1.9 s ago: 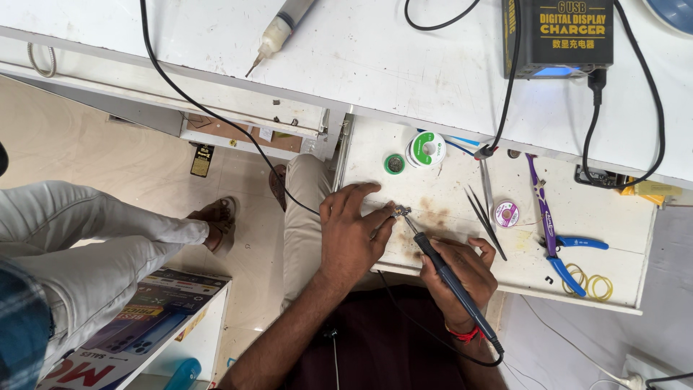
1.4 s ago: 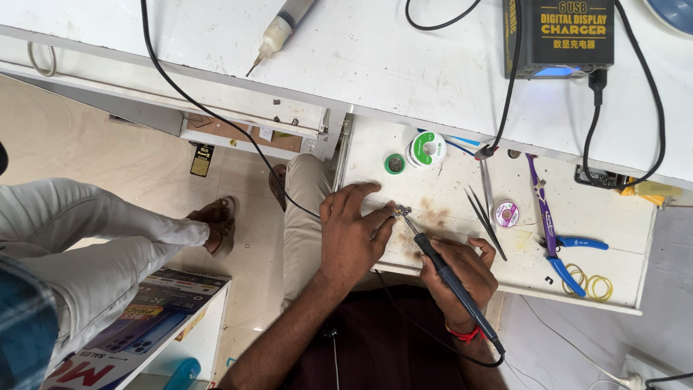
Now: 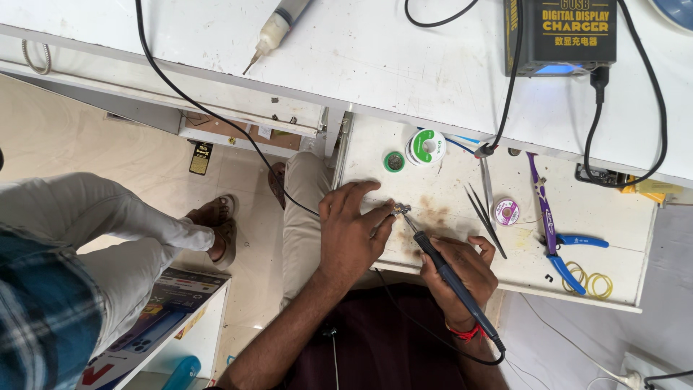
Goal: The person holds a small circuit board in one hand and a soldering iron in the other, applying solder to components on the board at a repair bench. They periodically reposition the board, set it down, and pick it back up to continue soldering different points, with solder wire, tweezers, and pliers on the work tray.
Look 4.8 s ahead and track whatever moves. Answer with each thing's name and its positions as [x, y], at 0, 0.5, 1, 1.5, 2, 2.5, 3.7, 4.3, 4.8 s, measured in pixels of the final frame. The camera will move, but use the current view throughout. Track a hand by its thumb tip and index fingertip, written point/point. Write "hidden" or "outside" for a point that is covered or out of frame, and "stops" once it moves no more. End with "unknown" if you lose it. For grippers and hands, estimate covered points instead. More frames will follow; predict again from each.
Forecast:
soldering iron: [448, 274] [449, 274] [449, 274] [449, 275] [452, 277] [450, 276] [451, 275] [451, 275] [464, 285]
right hand: [423, 252]/[432, 241] [422, 252]/[433, 241] [423, 253]/[433, 242] [423, 253]/[433, 242] [424, 254]/[435, 242] [423, 254]/[433, 243] [424, 254]/[435, 242] [426, 253]/[434, 243] [443, 261]/[453, 253]

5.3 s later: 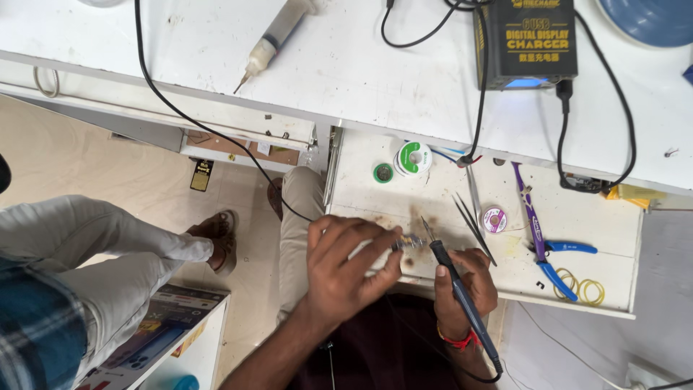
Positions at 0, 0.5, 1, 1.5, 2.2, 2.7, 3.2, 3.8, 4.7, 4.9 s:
small circuit board: [409, 242] [435, 278] [439, 284] [452, 299] [458, 320] [401, 206] [417, 228] [391, 204] [378, 212] [377, 212]
soldering iron: [459, 289] [455, 288] [451, 289] [451, 289] [453, 291] [450, 290] [451, 291] [452, 288] [437, 331] [426, 325]
left hand: [399, 250]/[396, 232] [417, 280]/[421, 264] [419, 287]/[421, 270] [427, 294]/[435, 286] [429, 319]/[439, 308] [387, 207]/[388, 209] [402, 231]/[403, 231] [385, 220]/[384, 201] [370, 223]/[371, 202] [361, 234]/[360, 213]
right hand: [440, 264]/[453, 252] [434, 264]/[448, 252] [427, 263]/[444, 252] [428, 263]/[443, 251] [427, 263]/[441, 252] [428, 264]/[441, 253] [430, 265]/[442, 253] [431, 266]/[443, 253] [417, 302]/[448, 298] [407, 296]/[432, 292]

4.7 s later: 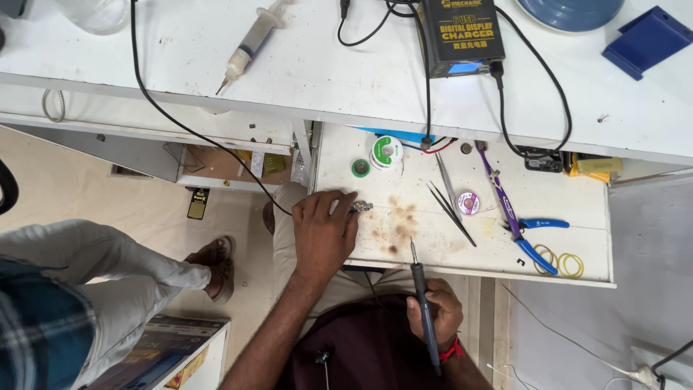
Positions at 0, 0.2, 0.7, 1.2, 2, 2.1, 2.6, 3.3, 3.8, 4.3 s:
small circuit board: [361, 206] [360, 206] [360, 206] [360, 206] [376, 209] [380, 216] [399, 248] [374, 209] [374, 213] [371, 216]
soldering iron: [424, 311] [414, 307] [415, 315] [440, 312] [445, 261] [447, 261] [457, 265] [450, 240] [449, 243] [424, 232]
left hand: [355, 217]/[353, 197] [346, 227]/[342, 206] [325, 254]/[320, 239] [330, 238]/[327, 223] [360, 221]/[359, 212] [365, 226]/[364, 221] [386, 254]/[375, 270] [357, 214]/[360, 209] [361, 225]/[363, 216] [352, 213]/[345, 197]
right hand: [404, 287]/[432, 278] [395, 282]/[416, 274] [389, 303]/[417, 288] [432, 339]/[451, 300] [437, 254]/[448, 237] [438, 254]/[449, 239] [454, 253]/[460, 241] [466, 228]/[467, 223] [461, 232]/[464, 224] [404, 204]/[420, 189]

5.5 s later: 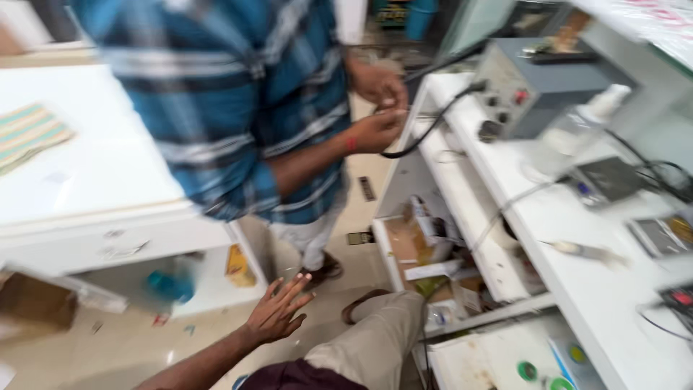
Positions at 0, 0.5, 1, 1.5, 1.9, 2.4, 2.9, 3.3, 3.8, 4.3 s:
left hand: [319, 309]/[325, 275] [377, 362]/[408, 309] [453, 334]/[428, 286] [431, 335]/[426, 326] [419, 321]/[414, 316] [430, 360]/[432, 347] [393, 345]/[404, 336] [411, 368]/[420, 358] [436, 373]/[451, 348] [486, 387]/[496, 381]

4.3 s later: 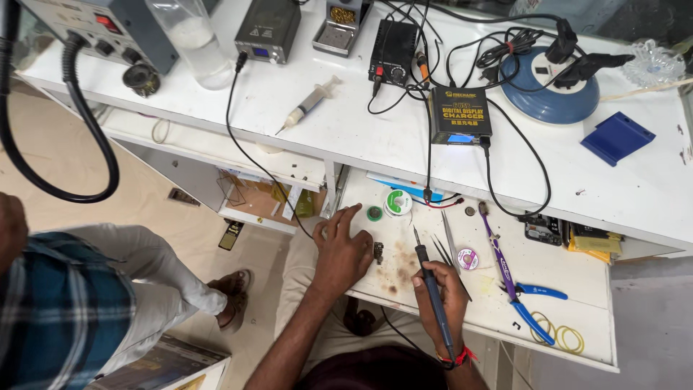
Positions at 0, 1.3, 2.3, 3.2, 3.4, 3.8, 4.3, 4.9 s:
soldering iron: [433, 291] [450, 310] [451, 287] stops
left hand: [370, 248]/[370, 236] [330, 267]/[301, 275] [376, 273]/[372, 246] [369, 259]/[377, 238] [364, 260]/[379, 238] [377, 260]/[370, 235] [375, 268]/[375, 249] [372, 270]/[373, 252]
right hand: [412, 273]/[424, 257] [424, 300]/[455, 295] [437, 291]/[458, 276] [438, 286]/[457, 272] [436, 286]/[455, 270] [437, 282]/[455, 266] [434, 283]/[451, 268] [432, 284]/[448, 269]

